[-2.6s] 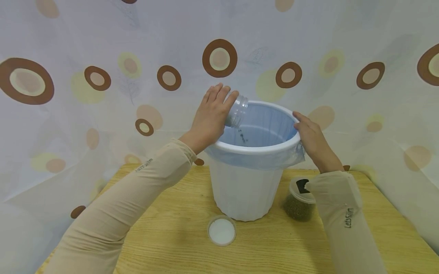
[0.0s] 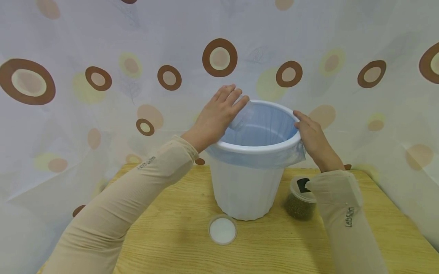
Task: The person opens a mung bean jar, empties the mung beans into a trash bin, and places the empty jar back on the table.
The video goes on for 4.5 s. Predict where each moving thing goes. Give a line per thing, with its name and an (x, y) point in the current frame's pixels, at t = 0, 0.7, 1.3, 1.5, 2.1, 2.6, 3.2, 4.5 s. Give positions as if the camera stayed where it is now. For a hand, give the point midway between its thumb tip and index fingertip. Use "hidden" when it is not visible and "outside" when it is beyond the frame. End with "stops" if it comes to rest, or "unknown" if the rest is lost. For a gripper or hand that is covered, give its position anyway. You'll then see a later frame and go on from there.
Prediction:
clear open plastic jar: (234, 112) (236, 114) (239, 99) (235, 113) (234, 112) (233, 113) (232, 110) (230, 108)

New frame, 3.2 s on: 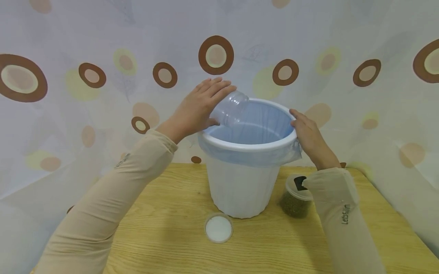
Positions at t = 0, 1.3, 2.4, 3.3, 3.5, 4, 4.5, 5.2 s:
clear open plastic jar: (228, 108) (226, 107) (216, 102) (176, 97) (166, 103) (153, 125) (162, 151) (177, 181)
left hand: (232, 108) (230, 109) (218, 104) (187, 104) (179, 109) (167, 129) (172, 152) (184, 180)

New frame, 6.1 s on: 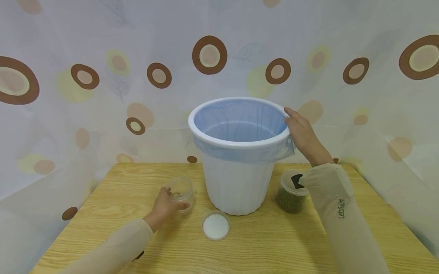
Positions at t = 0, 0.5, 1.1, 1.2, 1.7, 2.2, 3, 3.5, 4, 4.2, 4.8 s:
left hand: (186, 194) (184, 193) (184, 182) (187, 182) (203, 184) (222, 189) (276, 199) (292, 197) (292, 192) (293, 190) (297, 190)
right hand: (289, 112) (289, 112) (289, 112) (289, 111) (295, 113) (311, 121) (325, 141) (325, 146) (322, 147) (321, 149) (320, 152)

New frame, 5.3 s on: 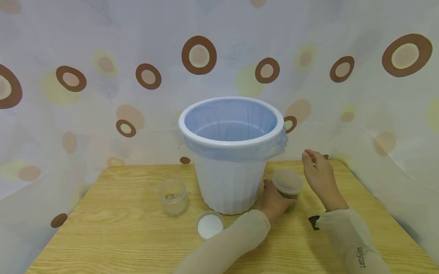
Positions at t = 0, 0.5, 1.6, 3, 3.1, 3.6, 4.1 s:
clear jar full of mung beans: (286, 191) (288, 194) (283, 207) (240, 207) (238, 208) (235, 212) (233, 222)
translucent round jar lid: (287, 180) (290, 185) (285, 194) (242, 195) (240, 196) (235, 202) (236, 210)
left hand: (287, 188) (292, 191) (285, 203) (249, 200) (249, 202) (244, 209) (245, 218)
right hand: (307, 150) (303, 151) (291, 163) (238, 188) (236, 189) (231, 195) (231, 206)

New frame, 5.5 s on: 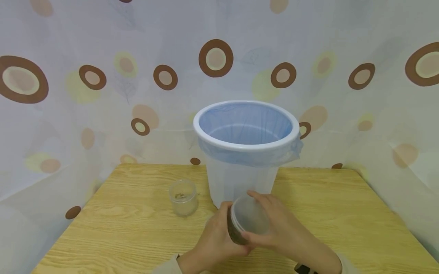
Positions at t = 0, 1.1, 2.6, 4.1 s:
right hand: (248, 209) (246, 211) (247, 216) (255, 221)

